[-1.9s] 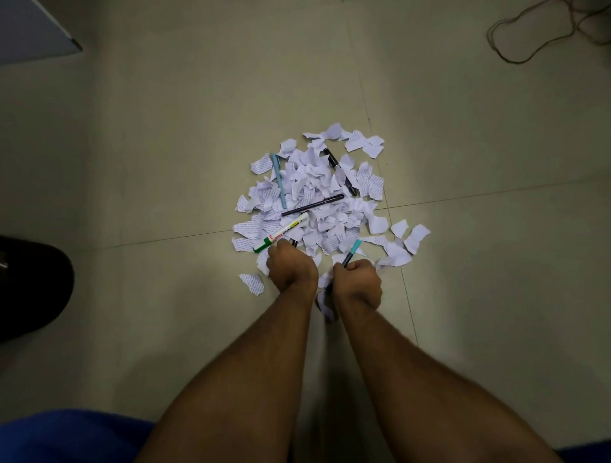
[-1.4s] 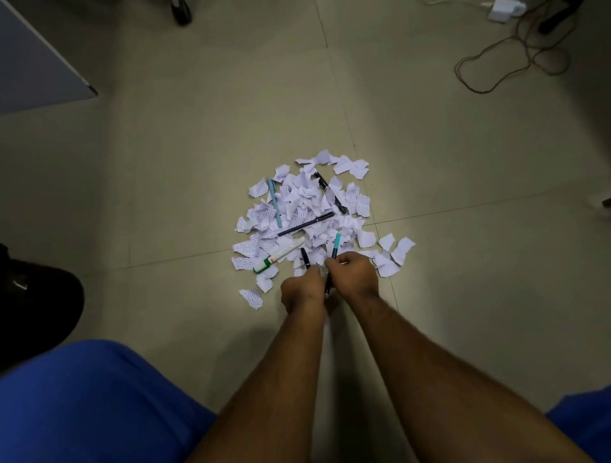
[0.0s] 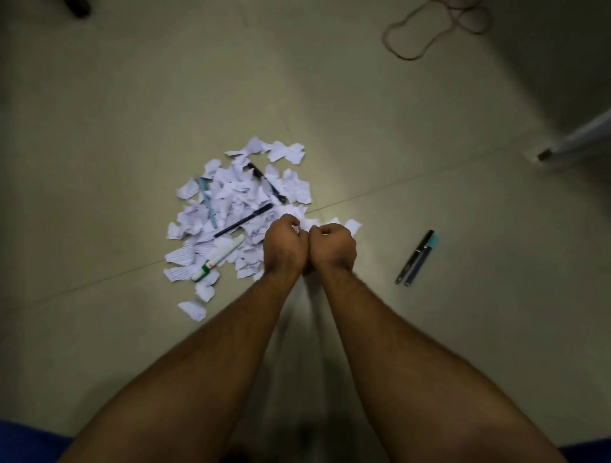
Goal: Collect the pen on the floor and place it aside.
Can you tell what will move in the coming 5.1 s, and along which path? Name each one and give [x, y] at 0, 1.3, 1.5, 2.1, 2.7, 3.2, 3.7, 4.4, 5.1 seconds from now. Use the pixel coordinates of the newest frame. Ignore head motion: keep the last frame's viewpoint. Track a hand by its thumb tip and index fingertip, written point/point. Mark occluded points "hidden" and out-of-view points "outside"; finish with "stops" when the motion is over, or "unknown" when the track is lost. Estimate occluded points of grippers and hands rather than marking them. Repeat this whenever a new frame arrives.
slim dark pen: [243, 221] [266, 200] [348, 227] [440, 272] [441, 279] stops
glossy black pen with silver clip: [267, 183] [303, 182] [381, 216] [456, 281] [461, 289] stops
white and green marker: [218, 258] [218, 258] [218, 258] [218, 258] [218, 258] [215, 251] [194, 261] [197, 248] [396, 249]
light blue pen: [208, 202] [208, 202] [208, 202] [208, 202] [208, 202] [208, 202] [204, 202] [210, 209] [415, 238]
left hand: [302, 229]/[298, 224] [272, 208]/[268, 204] [352, 229]/[348, 224] [444, 277]/[436, 274] [323, 247]/[326, 249] [216, 260]/[213, 250] [195, 264]/[196, 263] [214, 241]/[210, 263] [398, 254]/[390, 260]
right hand: [316, 227]/[315, 231] [295, 217]/[295, 213] [358, 247]/[360, 244] [441, 303]/[442, 305] [340, 256]/[338, 249] [226, 224]/[233, 220] [201, 221]/[219, 218] [217, 230]/[219, 239] [401, 270]/[401, 271]

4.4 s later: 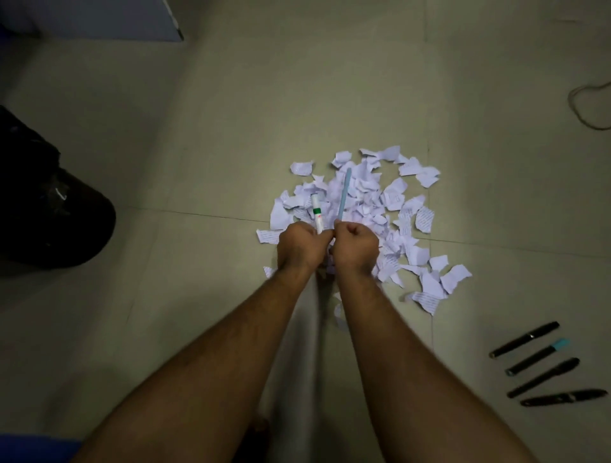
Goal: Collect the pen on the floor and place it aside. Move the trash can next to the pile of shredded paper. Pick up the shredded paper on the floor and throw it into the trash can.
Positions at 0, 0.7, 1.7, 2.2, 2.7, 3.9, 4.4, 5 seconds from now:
white and green marker: [320, 227] [517, 321] [531, 354] stops
light blue pen: [344, 197] [543, 321] [559, 378] stops
black trash can with liner: [43, 199] [43, 199] [43, 199] [43, 199] outside [130, 187] [134, 193] [134, 193]
handful of shredded paper: [363, 243] [363, 243] [363, 243] [363, 243] [363, 243] [363, 243] [363, 243] [359, 256]
left hand: [331, 227]/[319, 246] [519, 328]/[504, 330] [418, 246]/[418, 252] [53, 200]/[73, 208] outside [168, 225]/[210, 235] [336, 265]/[326, 251] [344, 274]/[346, 251]
right hand: [338, 218]/[335, 227] [509, 346]/[508, 347] [433, 245]/[431, 248] [90, 181]/[104, 195] outside [193, 199]/[205, 215] [346, 260]/[355, 250] [360, 276]/[367, 258]

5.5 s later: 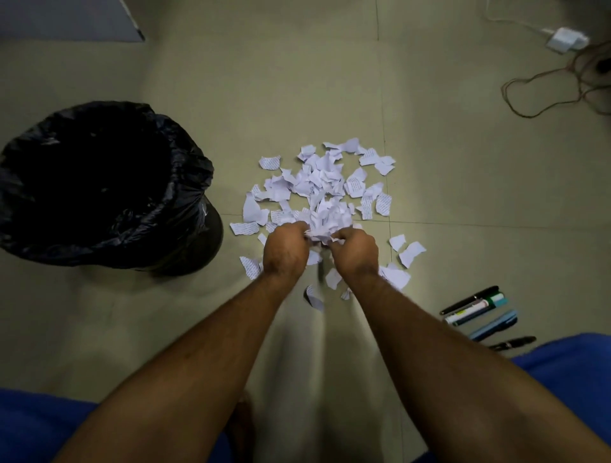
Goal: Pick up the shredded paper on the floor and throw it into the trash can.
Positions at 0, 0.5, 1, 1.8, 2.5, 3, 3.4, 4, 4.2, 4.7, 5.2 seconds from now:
handful of shredded paper: [325, 224] [235, 146] [124, 191] [133, 208] [133, 208] [133, 208] [133, 208] [133, 208] hidden hidden hidden
handful of shredded paper: hidden hidden hidden [316, 220] [331, 228] [332, 237] [315, 202] [156, 69] [108, 113] [130, 201] [130, 201]
left hand: [300, 238]/[307, 233] [195, 142]/[200, 153] [71, 182]/[70, 176] [302, 208]/[310, 207] [330, 258]/[318, 215] [318, 251]/[316, 244] [297, 201]/[298, 197] [135, 65]/[146, 68] [95, 99]/[98, 122] [122, 104]/[125, 93] [300, 198]/[305, 184]
right hand: [331, 239]/[334, 237] [230, 135]/[233, 143] [83, 179]/[98, 170] [325, 195]/[322, 195] [326, 243]/[349, 213] [328, 256]/[330, 243] [320, 198]/[321, 199] [151, 79]/[172, 105] [96, 116]/[115, 139] [137, 93]/[138, 90] [323, 176]/[329, 172]

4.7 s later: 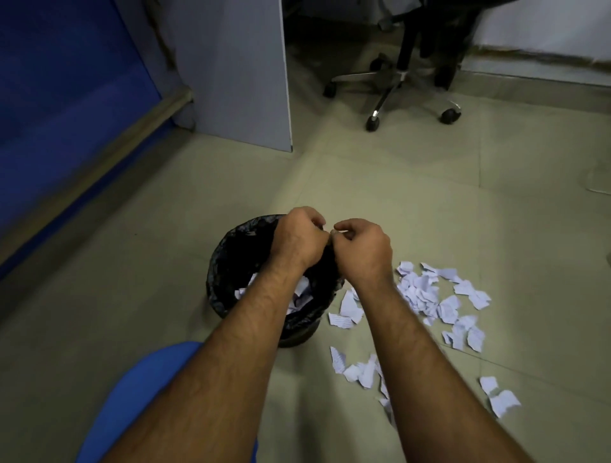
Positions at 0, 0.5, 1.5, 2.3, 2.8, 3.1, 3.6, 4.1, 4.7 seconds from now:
handful of shredded paper: [368, 372] [368, 372] [444, 382] [414, 380] [394, 317] [322, 260] [294, 294] stops
left hand: [323, 233]/[326, 226] [416, 322]/[418, 308] [432, 399]/[440, 350] [406, 373]/[400, 368] [385, 321]/[395, 327] [317, 259]/[324, 282] [277, 265]/[286, 252] [400, 350]/[398, 335] [400, 399]/[394, 377]
right hand: [337, 230]/[334, 226] [441, 310]/[444, 306] [444, 385]/[463, 371] [428, 382]/[427, 379] [407, 321]/[405, 315] [333, 257]/[329, 253] [319, 250]/[314, 235] [425, 352]/[431, 345] [435, 404]/[448, 387]

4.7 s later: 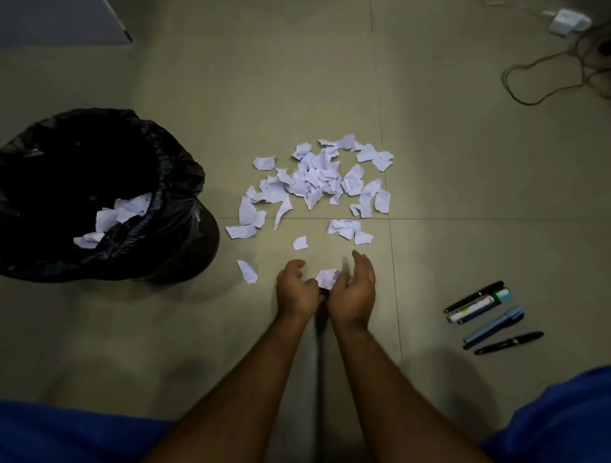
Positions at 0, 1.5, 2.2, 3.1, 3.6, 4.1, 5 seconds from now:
handful of shredded paper: [315, 179] [314, 191] [320, 220] [318, 223] [281, 191] [83, 157] [113, 220]
left hand: [311, 284]/[304, 266] [307, 204]/[306, 181] [325, 233]/[311, 198] [298, 244]/[298, 238] [265, 187]/[267, 208] [28, 150]/[47, 182] [270, 194]/[279, 172]
right hand: [345, 276]/[356, 255] [340, 227]/[355, 209] [334, 227]/[349, 206] [333, 230]/[333, 230] [292, 188]/[290, 194] [70, 161]/[71, 166] [295, 163]/[295, 160]

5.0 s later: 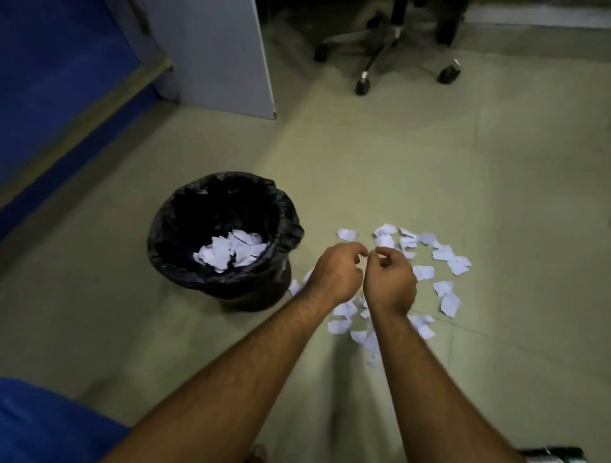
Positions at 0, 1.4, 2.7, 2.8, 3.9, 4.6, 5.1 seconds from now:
handful of shredded paper: [355, 310] [395, 300] [388, 309] [385, 310] [375, 323] [269, 198] [243, 254]
left hand: [352, 271]/[365, 254] [383, 272]/[392, 256] [380, 278]/[376, 270] [372, 290]/[375, 278] [354, 318]/[357, 311] [242, 186]/[252, 207] [240, 213]/[245, 201]
right hand: [381, 251]/[381, 249] [399, 319]/[425, 310] [393, 317]/[423, 308] [393, 315]/[423, 306] [376, 329]/[378, 337] [272, 207]/[276, 229] [275, 210]/[271, 199]

